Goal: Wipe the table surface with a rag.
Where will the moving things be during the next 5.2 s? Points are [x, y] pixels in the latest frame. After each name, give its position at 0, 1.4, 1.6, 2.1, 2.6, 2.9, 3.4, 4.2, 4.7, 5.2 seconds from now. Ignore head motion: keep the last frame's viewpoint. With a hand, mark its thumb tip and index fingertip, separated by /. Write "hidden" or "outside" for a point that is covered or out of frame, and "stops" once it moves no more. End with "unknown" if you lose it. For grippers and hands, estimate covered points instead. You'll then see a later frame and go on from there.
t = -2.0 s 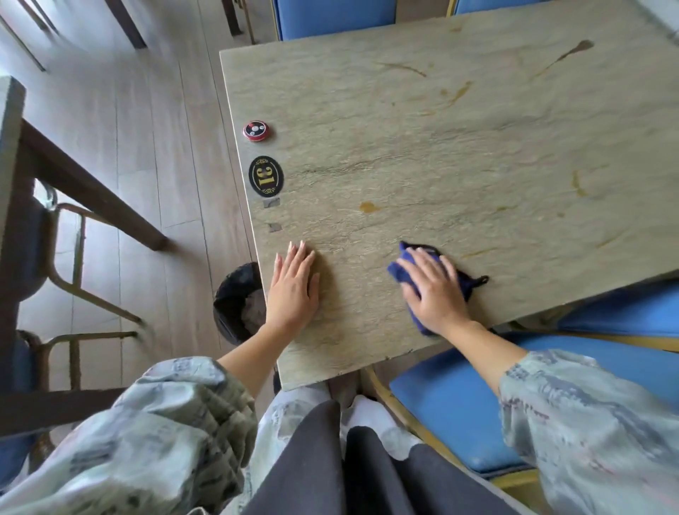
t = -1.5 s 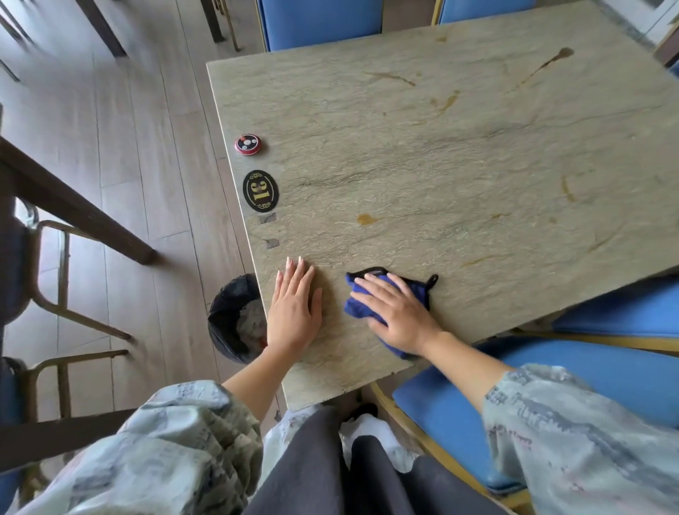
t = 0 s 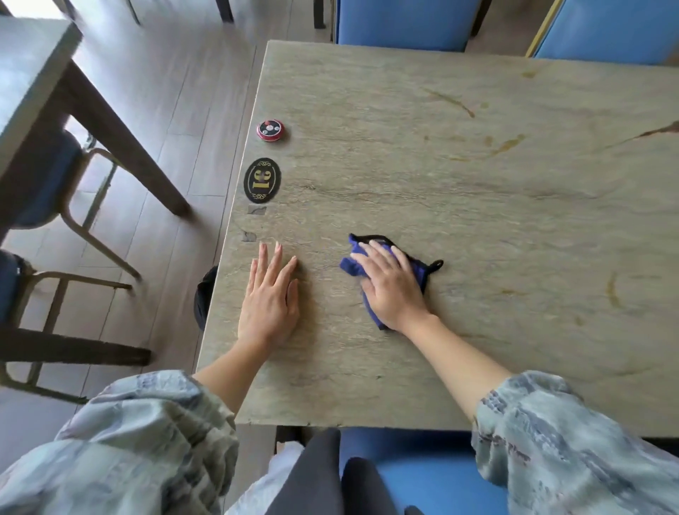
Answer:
blue rag with black trim: [386, 276] [414, 361] [499, 342] [547, 327] [463, 291] [508, 262] [504, 280] [393, 199] [498, 209] [480, 287]
left hand: [291, 280]/[292, 255] [325, 303]/[326, 279] [373, 325]/[374, 299] [422, 318]/[407, 291] [417, 316]/[407, 289] [420, 317]/[411, 292] [413, 266]/[389, 252] [393, 260]/[372, 236] stops
right hand: [363, 277]/[356, 256] [394, 377]/[379, 353] [474, 345]/[463, 320] [518, 323]/[513, 301] [444, 300]/[427, 280] [483, 260]/[480, 243] [482, 282]/[472, 258] [371, 204]/[367, 180] [474, 204]/[484, 186] [459, 293]/[451, 263]

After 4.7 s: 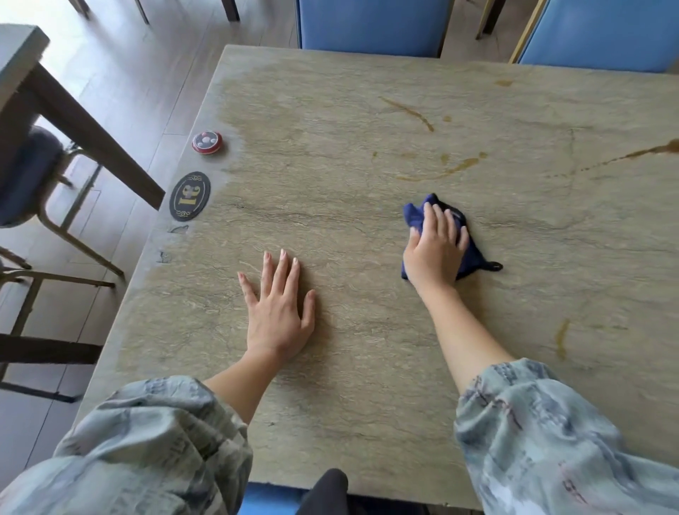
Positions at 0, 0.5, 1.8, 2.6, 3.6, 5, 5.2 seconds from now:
blue rag with black trim: [441, 238] [403, 328] [602, 422] outside [629, 362] [523, 239] [596, 242]
left hand: [312, 293]/[294, 262] [310, 293]/[293, 262] [429, 390]/[418, 356] [472, 384]/[458, 367] [513, 366]/[498, 337] [442, 313]/[438, 294] [442, 312]/[437, 295]
right hand: [414, 231]/[429, 211] [380, 333]/[374, 299] [564, 415]/[572, 381] [677, 441]/[657, 397] [601, 359]/[607, 329] [505, 247]/[495, 221] [569, 239]/[570, 219]

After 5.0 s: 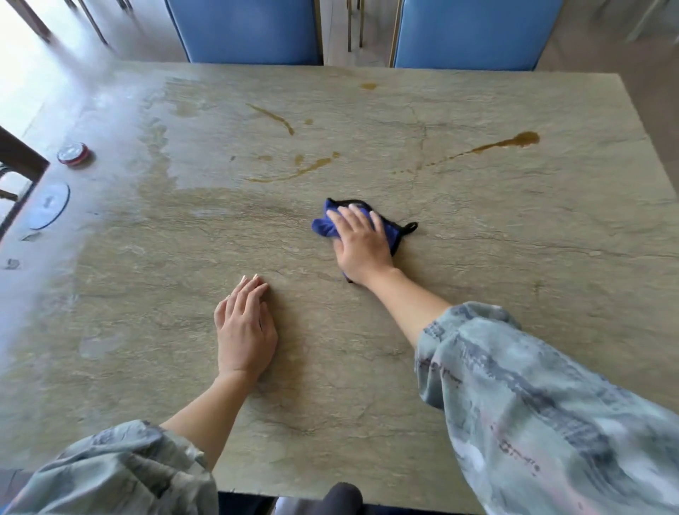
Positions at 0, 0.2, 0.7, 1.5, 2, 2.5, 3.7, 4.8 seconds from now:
blue rag with black trim: [358, 233] [428, 233] [340, 323] [493, 321] [515, 316] [583, 308] [637, 313] [643, 453]
left hand: [261, 306]/[265, 289] [261, 305]/[264, 289] [262, 308]/[267, 291] [423, 334]/[426, 296] [466, 327]/[446, 299] [465, 328]/[451, 306] [463, 327]/[441, 295] [467, 418]/[442, 374]
right hand: [336, 241]/[334, 217] [400, 230]/[408, 212] [312, 334]/[315, 302] [470, 324]/[465, 296] [496, 324]/[484, 295] [551, 301]/[559, 276] [615, 315]/[600, 287] [611, 459]/[598, 416]

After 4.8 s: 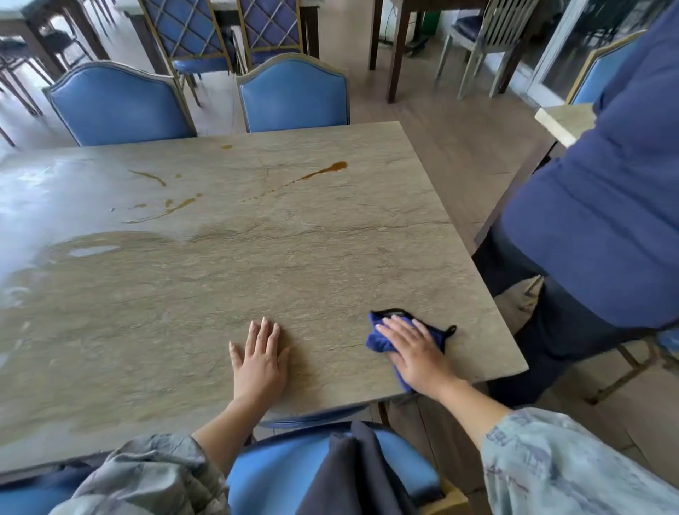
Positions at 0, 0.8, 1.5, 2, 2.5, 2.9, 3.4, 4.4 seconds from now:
blue rag with black trim: [406, 341] [410, 325] [363, 322] [444, 328] [453, 330] [444, 277] [450, 297] [416, 282]
left hand: [286, 346]/[275, 326] [284, 346]/[275, 322] [258, 360]/[238, 344] [321, 339]/[301, 326] [349, 336]/[329, 326] [351, 336]/[331, 324] [349, 335]/[324, 324] [397, 338]/[377, 331]
right hand: [390, 352]/[379, 326] [395, 337]/[381, 316] [361, 344]/[336, 326] [444, 348]/[415, 330] [452, 355]/[426, 335] [429, 293]/[417, 274] [452, 315]/[427, 303] [412, 304]/[392, 289]

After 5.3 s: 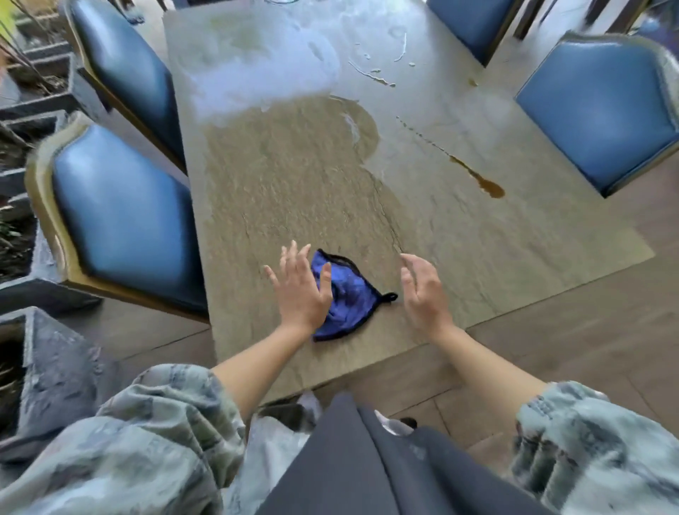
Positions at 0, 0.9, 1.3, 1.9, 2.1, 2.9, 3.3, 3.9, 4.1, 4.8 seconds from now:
blue rag with black trim: [342, 295] [364, 289] [376, 217] [384, 193] [413, 217] [372, 122] [415, 133] [492, 192] [468, 190] [478, 192]
left hand: [326, 266]/[306, 251] [396, 295]/[394, 267] [403, 219]/[392, 199] [409, 188]/[395, 173] [439, 219]/[430, 201] [387, 111]/[372, 107] [435, 127]/[422, 124] [519, 193]/[508, 182] [490, 192]/[480, 179] [505, 186]/[478, 173]
right hand: [403, 270]/[399, 260] [450, 235]/[446, 226] [446, 219]/[439, 204] [447, 219]/[441, 205] [465, 193]/[456, 179] [479, 138]/[472, 125] [483, 135]/[472, 125] [499, 146]/[484, 137] [520, 160]/[503, 154] [547, 154]/[527, 152]

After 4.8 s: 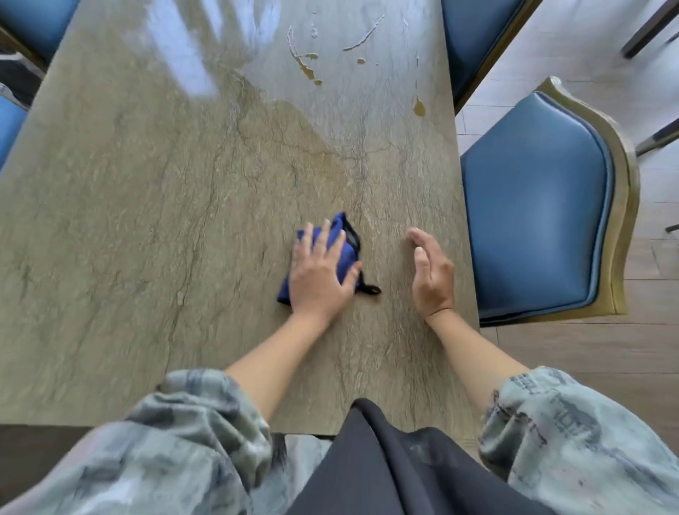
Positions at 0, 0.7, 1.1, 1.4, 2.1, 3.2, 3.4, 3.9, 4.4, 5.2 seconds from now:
blue rag with black trim: [324, 261] [189, 329] [223, 365] [326, 373] [402, 374] [415, 355] [427, 359] [438, 314] [414, 262] [412, 264]
left hand: [357, 266]/[341, 236] [225, 337]/[214, 303] [263, 370]/[247, 333] [367, 385]/[344, 341] [449, 374]/[398, 336] [336, 375]/[315, 350] [353, 378]/[323, 361] [366, 358]/[308, 362] [359, 354]/[304, 363] [359, 352]/[304, 364]
right hand: [419, 248]/[409, 232] [401, 330]/[416, 301] [396, 358]/[408, 311] [400, 359]/[405, 306] [419, 328]/[403, 269] [384, 352]/[377, 310] [408, 397]/[380, 366] [415, 341]/[391, 300] [396, 295]/[367, 258] [432, 291]/[391, 300]

